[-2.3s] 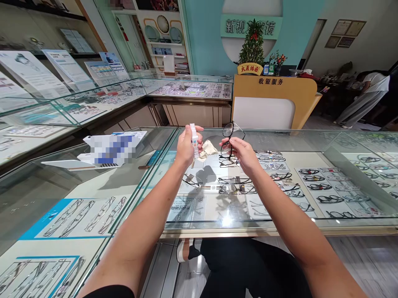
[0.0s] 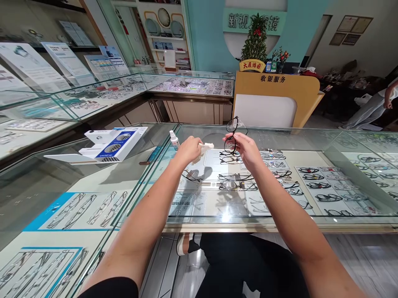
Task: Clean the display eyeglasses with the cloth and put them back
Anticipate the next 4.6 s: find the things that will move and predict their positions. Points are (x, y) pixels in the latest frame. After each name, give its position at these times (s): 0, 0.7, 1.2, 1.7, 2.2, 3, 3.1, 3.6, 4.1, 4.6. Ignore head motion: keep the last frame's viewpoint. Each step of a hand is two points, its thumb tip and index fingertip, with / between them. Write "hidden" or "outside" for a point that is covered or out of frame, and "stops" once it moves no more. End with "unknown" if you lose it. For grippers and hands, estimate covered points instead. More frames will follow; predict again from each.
cream cleaning cloth: (205, 147) (206, 142) (207, 140) (207, 140) (217, 138) (234, 137) (234, 137) (231, 141) (233, 145) (236, 143)
left hand: (198, 146)/(202, 147) (198, 130)/(197, 129) (204, 128)/(200, 130) (206, 126)/(203, 133) (216, 134)/(209, 133) (229, 139)/(224, 149) (232, 140)/(222, 147) (233, 145)/(230, 147) (232, 148)/(232, 136) (232, 146)/(234, 141)

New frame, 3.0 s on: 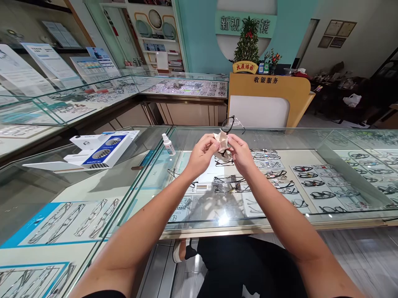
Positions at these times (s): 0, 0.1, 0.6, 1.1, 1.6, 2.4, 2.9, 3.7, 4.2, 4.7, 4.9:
cream cleaning cloth: (221, 142) (221, 142) (222, 144) (223, 149) (223, 147) (219, 153) (220, 150) (218, 155) (209, 140) stops
black round-framed eyeglasses: (228, 132) (228, 133) (227, 131) (223, 133) (226, 133) (224, 135) (224, 134) (223, 136) (224, 135) (215, 148) (216, 148)
left hand: (222, 141)/(219, 151) (225, 143)/(216, 150) (227, 147)/(225, 149) (226, 151)/(226, 138) (226, 148)/(228, 143) (222, 141)/(222, 142) (227, 150)/(225, 141) (222, 141)/(222, 140) (206, 129)/(215, 137) (209, 133)/(213, 141) (217, 141)/(213, 143)
right hand: (225, 136)/(223, 139) (224, 137)/(221, 140) (225, 137)/(219, 140) (224, 136)/(218, 140) (224, 137)/(219, 140) (219, 141)/(214, 143) (223, 137)/(218, 139) (220, 140)/(215, 143) (226, 135)/(219, 137) (214, 146)/(209, 153) (215, 145)/(211, 154)

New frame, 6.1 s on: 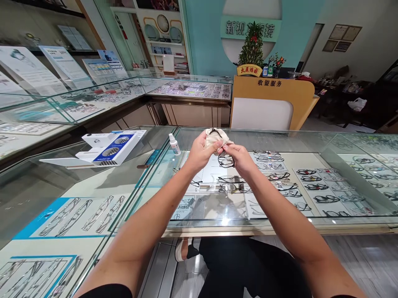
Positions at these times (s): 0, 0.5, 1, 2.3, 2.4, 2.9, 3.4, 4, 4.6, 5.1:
cream cleaning cloth: hidden (206, 138) hidden (207, 151) (198, 147) stops
black round-framed eyeglasses: (221, 148) (226, 142) (225, 142) (240, 131) (239, 132) (233, 146) (234, 60) (233, 67) (232, 71) (232, 72)
left hand: (225, 142)/(219, 137) (196, 120)/(202, 127) (218, 136)/(225, 144) (208, 148)/(205, 152) (211, 144)/(210, 139) (231, 151)/(225, 132) (230, 85)/(195, 43) (224, 92)/(190, 42) (229, 94)/(194, 53) (230, 89)/(197, 54)
right hand: (221, 144)/(218, 153) (228, 138)/(225, 146) (222, 147)/(221, 153) (243, 130)/(235, 138) (242, 130)/(236, 141) (234, 142)/(234, 154) (253, 98)/(270, 40) (253, 92)/(261, 59) (251, 94)/(258, 68) (251, 91)/(260, 73)

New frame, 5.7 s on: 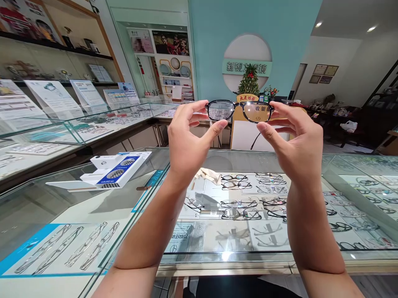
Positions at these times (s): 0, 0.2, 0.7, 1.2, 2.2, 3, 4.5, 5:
black round-framed eyeglasses: (239, 110) (237, 111) (236, 111) (235, 105) (230, 112) (229, 112) (233, 120) (225, 157)
left hand: (228, 122)/(211, 104) (226, 123)/(210, 103) (227, 124)/(208, 101) (225, 124)/(197, 90) (227, 126)/(198, 102) (224, 127)/(196, 99) (229, 133)/(203, 106) (222, 164)/(204, 149)
right hand: (258, 124)/(263, 102) (255, 125)/(260, 103) (253, 127)/(258, 107) (255, 123)/(262, 93) (247, 127)/(251, 103) (256, 121)/(258, 106) (266, 115)/(258, 119) (249, 154)/(244, 156)

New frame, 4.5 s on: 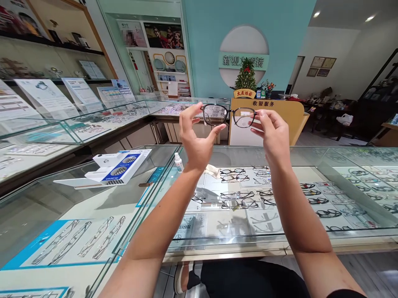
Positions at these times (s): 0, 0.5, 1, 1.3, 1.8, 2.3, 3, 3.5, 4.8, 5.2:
black round-framed eyeglasses: (230, 116) (224, 152) (224, 154) (225, 154) (224, 153) (231, 162) (233, 160) (226, 160) (240, 184) (238, 185)
left hand: (226, 128)/(201, 103) (220, 157)/(203, 144) (221, 161)/(203, 147) (220, 161)/(203, 147) (221, 161)/(203, 144) (227, 165)/(217, 145) (217, 157)/(212, 153) (228, 163)/(223, 164) (239, 184)/(237, 184) (241, 181)/(239, 185)
right hand: (260, 111)/(253, 114) (245, 148)/(241, 149) (245, 150)/(240, 151) (245, 150)/(240, 152) (243, 152)/(238, 154) (232, 161)/(232, 163) (232, 160)/(231, 161) (225, 164)/(222, 163) (257, 142)/(258, 160) (254, 142)/(255, 161)

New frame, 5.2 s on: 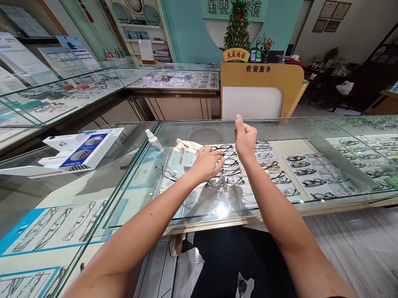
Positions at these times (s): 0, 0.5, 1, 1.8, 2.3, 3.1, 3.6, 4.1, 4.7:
brown eyeglasses with thin temples: (219, 155) (213, 138) (207, 131) (202, 137) (200, 133) (202, 138) (202, 133) (182, 125) (197, 128)
left hand: (225, 159)/(225, 164) (210, 143)/(217, 142) (204, 143)/(211, 134) (207, 140)/(207, 140) (202, 135)/(202, 139) (206, 139)/(205, 142) (201, 135)/(200, 138) (182, 125)/(181, 130) (195, 132)/(196, 136)
right hand: (237, 113)/(240, 136) (236, 114)/(245, 137) (204, 137)/(209, 144) (204, 141)/(210, 145) (220, 133)/(221, 137) (212, 139)/(207, 134) (215, 137)/(213, 131) (216, 137)/(218, 142) (227, 128)/(227, 126)

